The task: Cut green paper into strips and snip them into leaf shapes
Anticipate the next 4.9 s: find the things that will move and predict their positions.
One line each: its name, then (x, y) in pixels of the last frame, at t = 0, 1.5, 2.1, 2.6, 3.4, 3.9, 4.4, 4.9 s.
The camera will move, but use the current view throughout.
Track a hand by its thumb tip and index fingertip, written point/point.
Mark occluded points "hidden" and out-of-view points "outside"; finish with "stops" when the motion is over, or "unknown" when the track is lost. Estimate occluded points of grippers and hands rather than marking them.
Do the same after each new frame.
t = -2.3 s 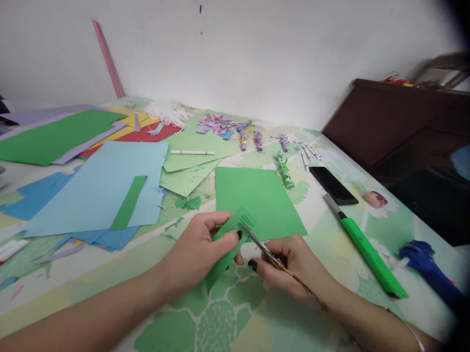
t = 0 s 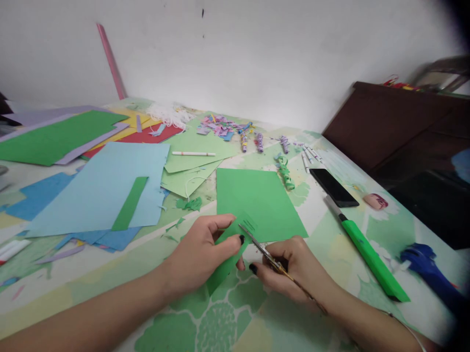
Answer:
right hand: (256, 269)/(271, 288) (254, 274)/(273, 283) (255, 271)/(274, 283) (253, 272)/(270, 286) (254, 271)/(262, 285) (255, 273)/(264, 284) (255, 275)/(271, 284) (255, 274)/(255, 284)

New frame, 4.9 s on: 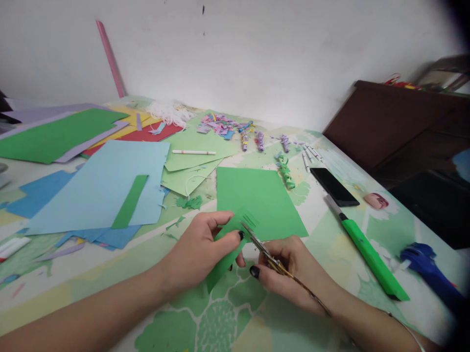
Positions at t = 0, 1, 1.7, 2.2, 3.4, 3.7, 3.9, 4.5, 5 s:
right hand: (255, 273)/(255, 282) (253, 267)/(245, 276) (254, 267)/(245, 276) (255, 270)/(249, 280) (256, 274)/(259, 283) (257, 276)/(254, 281) (256, 276)/(254, 281) (257, 272)/(247, 279) (256, 269)/(244, 276)

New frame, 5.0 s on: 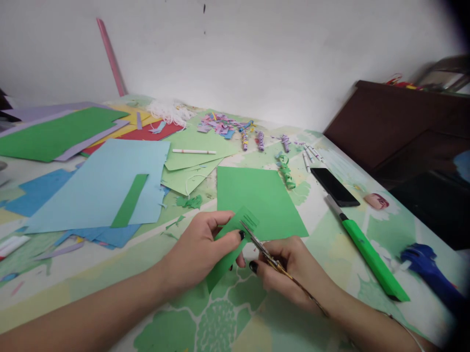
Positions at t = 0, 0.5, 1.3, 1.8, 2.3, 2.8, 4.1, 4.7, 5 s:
right hand: (256, 269)/(244, 276) (257, 269)/(248, 279) (256, 266)/(245, 277) (259, 269)/(258, 287) (260, 268)/(253, 283) (257, 274)/(273, 281) (253, 273)/(245, 276) stops

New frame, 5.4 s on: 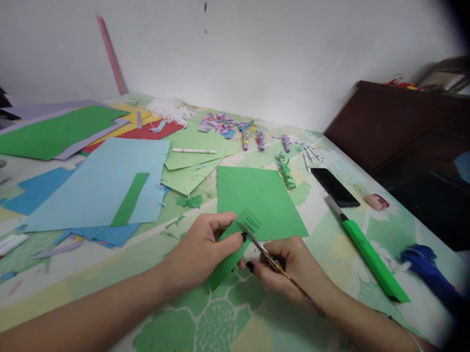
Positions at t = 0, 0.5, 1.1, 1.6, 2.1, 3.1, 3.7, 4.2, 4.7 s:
right hand: (252, 266)/(249, 279) (253, 267)/(248, 278) (254, 271)/(247, 278) (260, 275)/(266, 284) (258, 274)/(272, 281) (260, 267)/(249, 277) (257, 271)/(248, 279) (257, 268)/(254, 282) (257, 268)/(251, 279)

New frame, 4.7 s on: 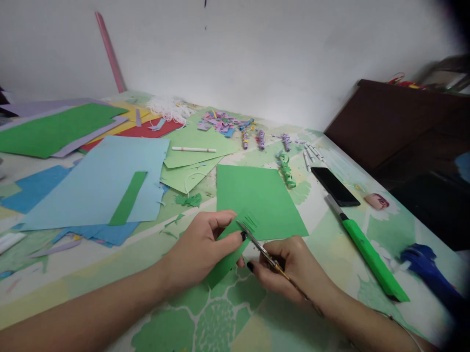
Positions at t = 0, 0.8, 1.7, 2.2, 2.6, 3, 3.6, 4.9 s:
green paper strip with fringed end: (230, 257) (230, 256) (226, 252) (227, 252) (227, 253) (228, 254) (230, 257) (220, 234)
gold-handled scissors: (274, 263) (275, 261) (276, 262) (276, 262) (275, 262) (273, 262) (274, 262) (301, 229)
left hand: (246, 235)/(244, 253) (248, 233)/(247, 249) (244, 229)/(246, 242) (244, 229)/(247, 243) (244, 230)/(248, 243) (244, 230)/(247, 245) (246, 233)/(252, 247) (236, 216)/(236, 229)
right hand: (256, 267)/(250, 279) (258, 268)/(260, 281) (254, 271)/(272, 280) (254, 269)/(257, 281) (253, 267)/(260, 283) (255, 266)/(264, 284) (256, 265)/(253, 282) (278, 235)/(287, 249)

